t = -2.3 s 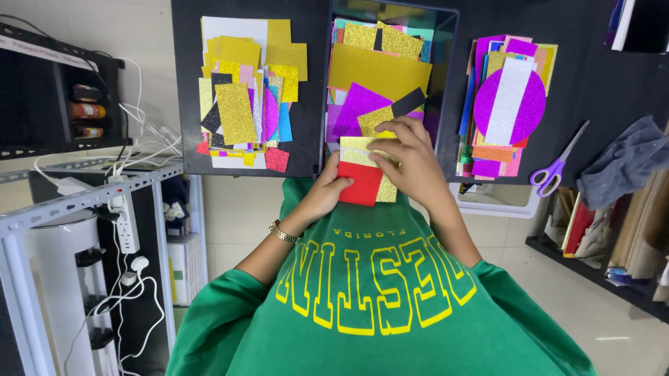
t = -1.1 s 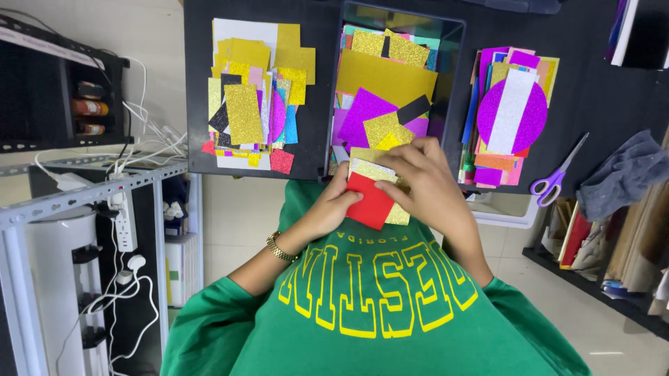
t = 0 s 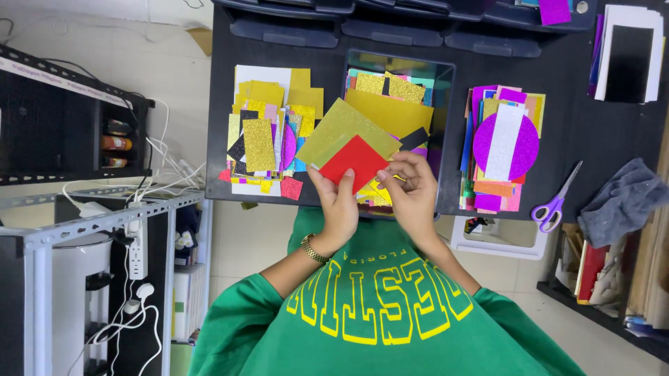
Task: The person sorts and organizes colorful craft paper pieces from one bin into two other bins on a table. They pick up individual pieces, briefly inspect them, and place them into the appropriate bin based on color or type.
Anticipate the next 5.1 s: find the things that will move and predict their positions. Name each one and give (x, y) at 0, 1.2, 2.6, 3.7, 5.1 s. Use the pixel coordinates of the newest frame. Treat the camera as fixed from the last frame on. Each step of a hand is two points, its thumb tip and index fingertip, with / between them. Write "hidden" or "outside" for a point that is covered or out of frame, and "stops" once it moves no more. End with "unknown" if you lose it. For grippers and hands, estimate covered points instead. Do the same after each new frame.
stack of gold and red paper squares: (348, 153) (282, 150) (301, 167) (306, 166) (281, 168)
gold glitter square: (384, 160) (384, 160) (384, 160) (305, 183) (276, 180)
left hand: (353, 171)/(310, 160) (298, 175)/(256, 180) (292, 191)/(272, 166) (291, 183)/(287, 161) (269, 190)/(253, 172)
right hand: (382, 173)/(394, 156) (382, 180)/(383, 152) (328, 175)/(344, 165) (318, 183)/(322, 173) (396, 167)/(392, 153)

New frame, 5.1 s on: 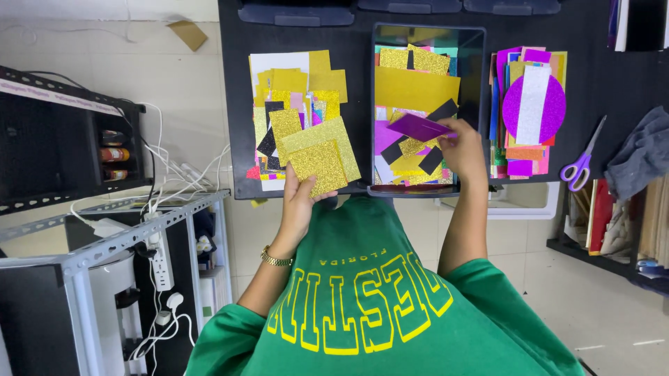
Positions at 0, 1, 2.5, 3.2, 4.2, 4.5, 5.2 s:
stack of gold and red paper squares: (321, 155) (359, 171) (326, 158) (288, 129) (305, 131) stops
gold glitter square: (318, 168) (352, 179) (324, 168) (286, 137) (298, 136) (298, 136) hidden
purple glitter square: (419, 127) (365, 166) hidden hidden hidden hidden hidden
small purple glitter rectangle: hidden (429, 133) (423, 145) (425, 148) (443, 123) (415, 141) (294, 142)
short gold glitter strip: (412, 144) (412, 144) (412, 144) (425, 140) (465, 101) (431, 122) (293, 127)
left hand: (313, 179)/(290, 163) (348, 179)/(325, 155) (316, 177)/(305, 159) (279, 148)/(268, 129) (437, 162)/(412, 132) (428, 135)/(413, 119) (297, 135)/(282, 123)
right hand: (440, 140)/(435, 125) (398, 149)/(385, 144) (420, 155)/(424, 136) (422, 154)/(421, 141) (446, 119)/(442, 101) (419, 140)/(421, 120) (439, 131)/(442, 112)

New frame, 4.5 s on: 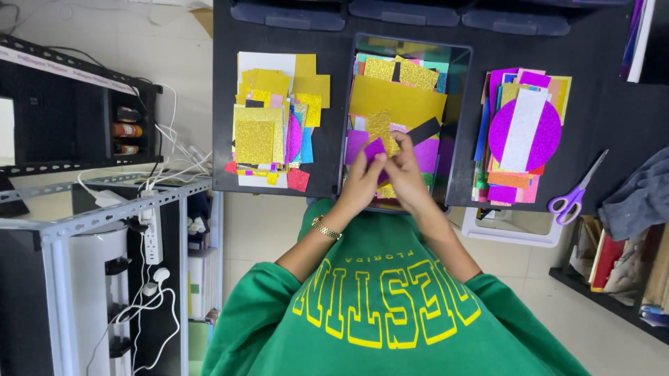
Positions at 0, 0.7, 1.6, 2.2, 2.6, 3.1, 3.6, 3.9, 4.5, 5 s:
small purple glitter rectangle: (376, 157) (262, 143) (251, 139) (246, 149) stops
short gold glitter strip: (380, 141) (259, 129) (254, 120) stops
wide gold rectangular sheet: (397, 101) (397, 101) (394, 98) (332, 149) (264, 179) (270, 175) (286, 163) (295, 154) (375, 189) (319, 176)
long gold glitter strip: hidden hidden hidden hidden hidden (393, 113) (452, 83) (472, 100) (389, 167) (313, 166)
bunch of silver and pink glitter pieces: hidden hidden hidden (388, 110) (384, 117) (408, 103) (500, 47) (546, 52) (408, 102) (428, 133)
left hand: (384, 153)/(376, 134) (266, 136)/(251, 123) (244, 138)/(213, 123) (337, 152)/(313, 133) (262, 181)/(236, 173) (268, 175)/(241, 164) (282, 167)/(262, 149) (293, 159)/(264, 140) (387, 173)/(379, 179) (317, 173)/(279, 136)
right hand: (383, 155)/(387, 135) (405, 148)/(410, 129) (400, 120)/(407, 78) (358, 142)/(355, 137) (404, 103)/(397, 81) (438, 86)/(435, 76) (546, 59)/(556, 49) (595, 75)/(620, 61) (452, 106)/(458, 91) (455, 120)/(456, 107)

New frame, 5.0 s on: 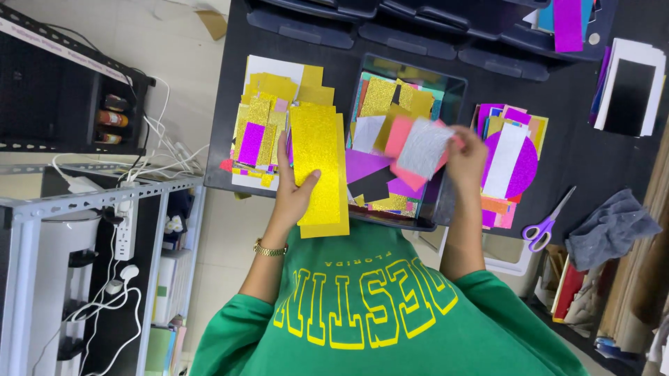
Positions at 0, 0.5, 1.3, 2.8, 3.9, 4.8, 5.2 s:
wide gold rectangular sheet: (321, 175) (330, 190) (314, 177) (316, 160) (268, 137) (213, 166) (217, 166)
long gold glitter strip: (316, 165) (324, 192) (306, 180) hidden hidden hidden hidden
bunch of silver and pink glitter pieces: (423, 148) (388, 117) stops
long purple glitter sheet: (382, 172) (382, 172) (387, 153) (347, 182) (257, 160) (197, 188) (197, 190)
left hand: (319, 172)/(286, 132) (328, 208)/(307, 174) (308, 197)/(288, 167) (348, 199)/(322, 177) (292, 181)/(246, 181) (239, 203)/(199, 208) (244, 207)/(206, 211)
right hand: (448, 140)/(451, 127) (407, 133)/(413, 120) (403, 150)/(400, 145) (360, 168)/(372, 164) (399, 135)/(413, 108) (428, 99)/(429, 94) (429, 101)/(431, 94)

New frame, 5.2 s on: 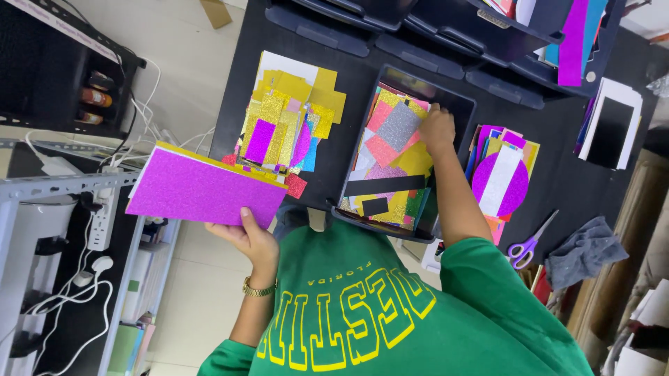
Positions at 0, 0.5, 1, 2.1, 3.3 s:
wide gold rectangular sheet: (223, 165) (224, 164) (251, 150) (272, 140) (295, 126)
bunch of silver and pink glitter pieces: (396, 127) (396, 127) (376, 146) stops
long purple glitter sheet: (207, 190) (207, 187) (228, 169) (248, 157) (267, 131)
large teal glitter sheet: hidden (446, 138) (455, 140) (442, 125) (533, 167)
left hand: (247, 209)/(206, 211) (244, 208)/(204, 207) (260, 198)/(221, 192) (278, 189)/(241, 176) (277, 169)/(253, 145)
right hand: (430, 119)/(433, 112) (447, 108)/(439, 109) (460, 115)/(445, 114) (457, 120)/(458, 117) (616, 204)/(621, 199)

